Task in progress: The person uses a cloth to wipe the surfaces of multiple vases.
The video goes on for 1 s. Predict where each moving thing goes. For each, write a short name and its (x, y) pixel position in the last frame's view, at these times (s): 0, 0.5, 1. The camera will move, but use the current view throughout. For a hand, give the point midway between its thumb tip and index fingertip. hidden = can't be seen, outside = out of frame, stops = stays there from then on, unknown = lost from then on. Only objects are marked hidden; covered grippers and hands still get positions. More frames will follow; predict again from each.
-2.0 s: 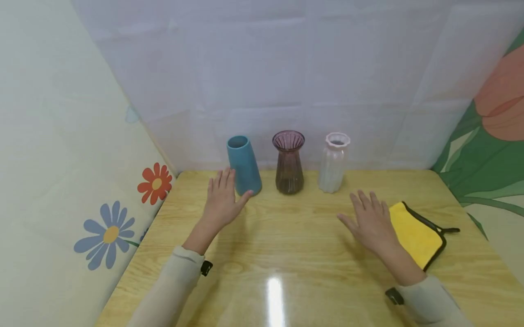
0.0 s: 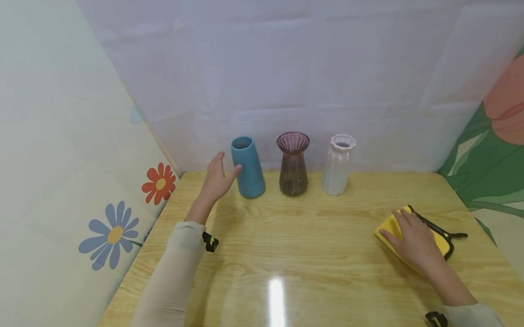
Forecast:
right hand: (377, 220) (378, 224) (382, 230)

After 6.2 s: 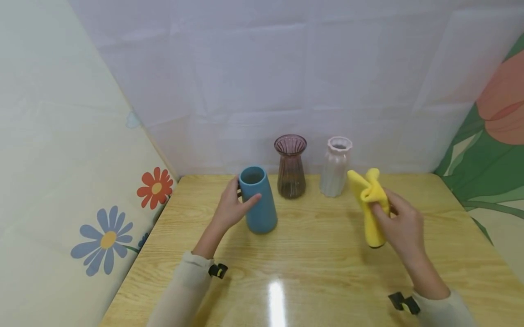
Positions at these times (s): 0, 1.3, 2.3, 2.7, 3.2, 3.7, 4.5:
blue ceramic vase: (258, 200) (272, 214) (283, 221) (289, 222) stops
yellow cloth with black trim: (371, 206) (349, 203) (328, 204) (319, 207) (315, 211) (313, 213) (314, 225)
left hand: (246, 184) (260, 197) (272, 204) (278, 206) (283, 207) stops
right hand: (367, 196) (345, 196) (322, 198) (313, 200) (307, 205) (304, 208) (305, 220)

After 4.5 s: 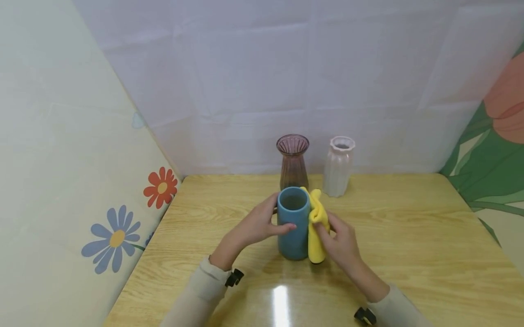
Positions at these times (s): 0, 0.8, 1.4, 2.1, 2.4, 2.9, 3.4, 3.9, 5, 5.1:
yellow cloth with black trim: (316, 225) (318, 239) (320, 246) (339, 226) (331, 205) (319, 207) (316, 212) (317, 222) (319, 239) (318, 241)
left hand: (286, 210) (285, 209) (284, 209) (278, 199) (283, 203) stops
right hand: (306, 220) (306, 234) (307, 247) (327, 219) (326, 201) (311, 204) (307, 209) (307, 218) (307, 236) (306, 236)

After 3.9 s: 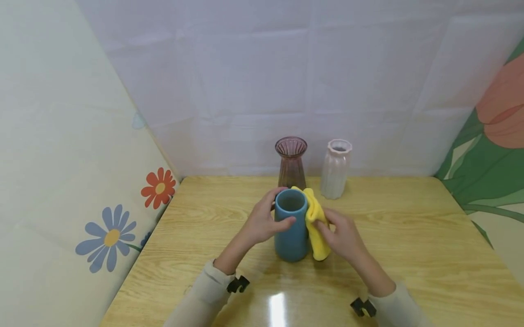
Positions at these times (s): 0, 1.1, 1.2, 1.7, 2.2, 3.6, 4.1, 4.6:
yellow cloth with black trim: (315, 222) (316, 240) (316, 241) (319, 247) (322, 249) (305, 212) (307, 219) (303, 220)
right hand: (305, 218) (304, 236) (304, 237) (306, 247) (310, 246) (300, 220) (300, 224) (295, 230)

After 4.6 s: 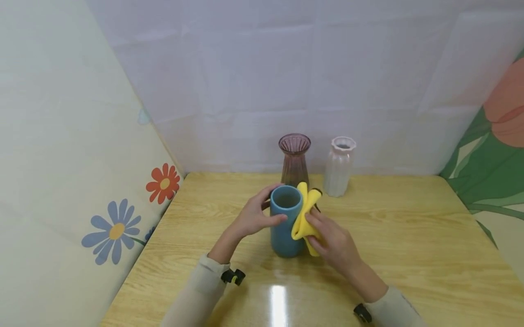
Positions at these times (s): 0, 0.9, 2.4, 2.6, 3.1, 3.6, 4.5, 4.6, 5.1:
yellow cloth with black trim: (305, 217) (307, 228) (302, 200) (301, 201) (303, 206) (306, 216) (310, 233) (310, 236) (325, 240)
right hand: (298, 226) (296, 241) (296, 211) (295, 214) (295, 220) (295, 227) (298, 242) (298, 245) (314, 234)

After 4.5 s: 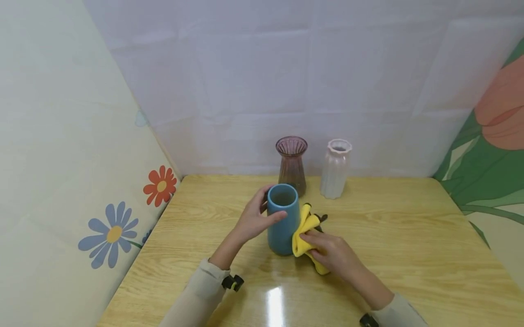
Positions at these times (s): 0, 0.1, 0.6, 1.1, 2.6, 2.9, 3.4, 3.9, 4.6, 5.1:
yellow cloth with black trim: (307, 234) (307, 237) (322, 241) (309, 205) (301, 221) (302, 225) (305, 232) (309, 239) (327, 208) (305, 206)
right hand: (296, 244) (296, 246) (311, 235) (306, 210) (291, 231) (292, 233) (294, 240) (295, 251) (332, 201) (305, 205)

